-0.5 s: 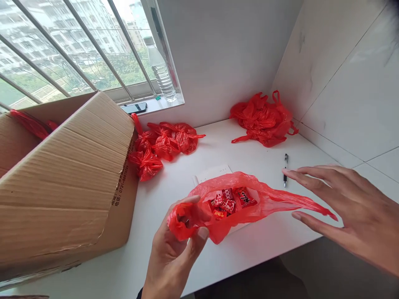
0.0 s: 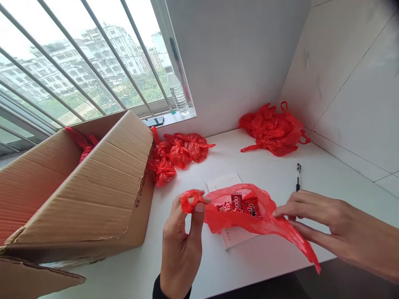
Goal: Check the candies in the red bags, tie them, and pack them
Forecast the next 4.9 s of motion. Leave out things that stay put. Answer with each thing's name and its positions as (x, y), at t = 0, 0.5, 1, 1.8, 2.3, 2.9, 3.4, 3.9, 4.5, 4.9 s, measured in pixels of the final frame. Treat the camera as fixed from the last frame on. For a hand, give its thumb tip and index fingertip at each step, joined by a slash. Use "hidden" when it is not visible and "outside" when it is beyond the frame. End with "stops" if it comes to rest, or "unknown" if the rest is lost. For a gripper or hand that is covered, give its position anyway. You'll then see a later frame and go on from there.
red plastic bag of candies: (240, 210) (247, 223) (250, 224) (239, 217) (242, 220) (229, 222) (182, 179) (183, 173) (183, 168) (184, 173)
left hand: (201, 205)/(210, 200) (200, 186)/(211, 193) (265, 193)/(257, 221) (227, 197)/(233, 194) (217, 210)/(221, 186) (215, 213)/(211, 203) (175, 159)/(170, 158) (185, 168)/(180, 161) (187, 161)/(175, 156) (187, 175)/(181, 167)
right hand: (292, 226)/(274, 222) (293, 246)/(283, 254) (254, 185)/(241, 170) (236, 181)/(227, 185) (239, 189)/(236, 191) (237, 228)/(227, 209) (232, 228)/(224, 207) (239, 192)/(232, 187) (252, 124)/(254, 120) (267, 121)/(263, 115)

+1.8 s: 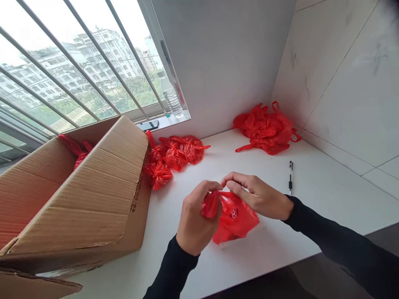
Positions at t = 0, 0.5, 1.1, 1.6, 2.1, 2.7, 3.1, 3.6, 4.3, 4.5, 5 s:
red plastic bag of candies: (234, 218) (236, 220) (225, 223) (178, 183) (180, 176) (180, 170) (181, 176) stops
red plastic bag of candies: hidden hidden hidden hidden hidden (254, 126) (256, 128) (236, 214) stops
left hand: (219, 200)/(224, 196) (211, 212)/(213, 189) (209, 215)/(207, 205) (170, 163)/(166, 162) (181, 172)/(176, 165) (182, 164)/(170, 160) (181, 179)/(176, 171) (225, 210)/(228, 210) (218, 212)/(220, 213) (215, 213)/(211, 199) (208, 214)/(205, 198)
right hand: (226, 184)/(219, 188) (230, 191)/(228, 193) (231, 228)/(221, 211) (226, 228)/(219, 208) (232, 193)/(227, 188) (245, 125)/(247, 121) (257, 123)/(253, 117) (245, 204)/(229, 193) (263, 208)/(259, 208) (256, 218)/(250, 200) (263, 197)/(267, 196)

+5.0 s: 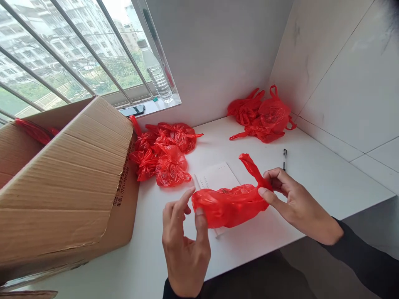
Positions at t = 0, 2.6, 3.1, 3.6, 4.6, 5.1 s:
red plastic bag of candies: (229, 206) (234, 212) (235, 211) (242, 216) (240, 220) (236, 192)
left hand: (200, 207)/(197, 190) (210, 231)/(212, 211) (188, 219)/(192, 226) (194, 199)/(202, 187) (233, 194)/(231, 175) (191, 152)/(200, 160)

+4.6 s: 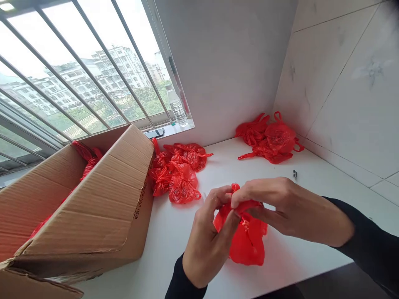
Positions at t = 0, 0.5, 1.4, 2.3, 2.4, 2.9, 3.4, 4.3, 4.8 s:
red plastic bag of candies: (244, 233) (241, 209) (224, 218) (230, 218) (229, 217) (229, 221) (194, 172) (198, 168) (198, 171)
left hand: (239, 211)/(238, 194) (206, 174)/(213, 180) (217, 184)/(231, 189) (213, 206)/(217, 185) (205, 212)/(209, 192) (209, 204)/(212, 199) (192, 161)/(185, 154) (207, 167)/(204, 159) (205, 177)/(207, 167)
right hand: (244, 206)/(235, 212) (246, 182)/(244, 176) (242, 199)/(239, 202) (232, 191)/(232, 194) (243, 192)/(243, 196) (236, 217)/(230, 205) (200, 176)/(198, 166) (231, 171)/(227, 160) (250, 124)/(251, 120)

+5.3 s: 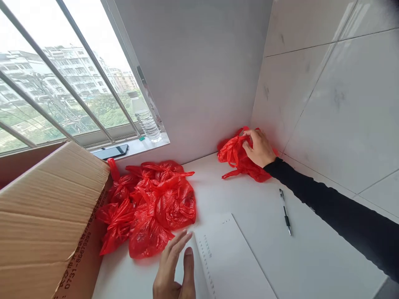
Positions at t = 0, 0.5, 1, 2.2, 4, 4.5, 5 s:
red plastic bag of candies: (237, 152) outside outside outside outside outside hidden
right hand: (243, 142)/(241, 138) (249, 268)/(242, 267) (250, 298)/(241, 277) (290, 295)/outside outside outside outside/(274, 240)

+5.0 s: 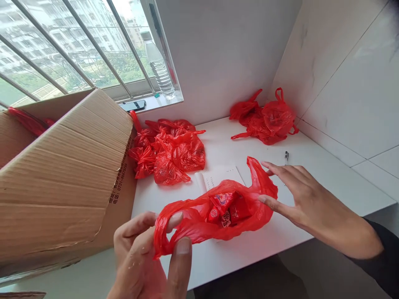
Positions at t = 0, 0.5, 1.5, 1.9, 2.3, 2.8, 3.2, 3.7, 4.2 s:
red plastic bag of candies: (224, 212) (235, 212) (229, 232) (238, 231) (232, 224) (225, 238) (142, 233) (150, 221) (158, 216)
left hand: (186, 231)/(177, 221) (177, 198)/(176, 175) (228, 195)/(234, 202) (209, 208)/(229, 189) (199, 221)/(204, 194) (192, 217)/(196, 208) (121, 203)/(126, 194) (136, 202)/(143, 200) (137, 184)/(142, 186)
right hand: (263, 197)/(261, 165) (288, 179)/(284, 175) (247, 213)/(235, 208) (223, 197)/(211, 194) (241, 184)/(242, 191) (233, 214)/(228, 215) (168, 231)/(157, 238) (166, 255)/(168, 265) (179, 245)/(187, 264)

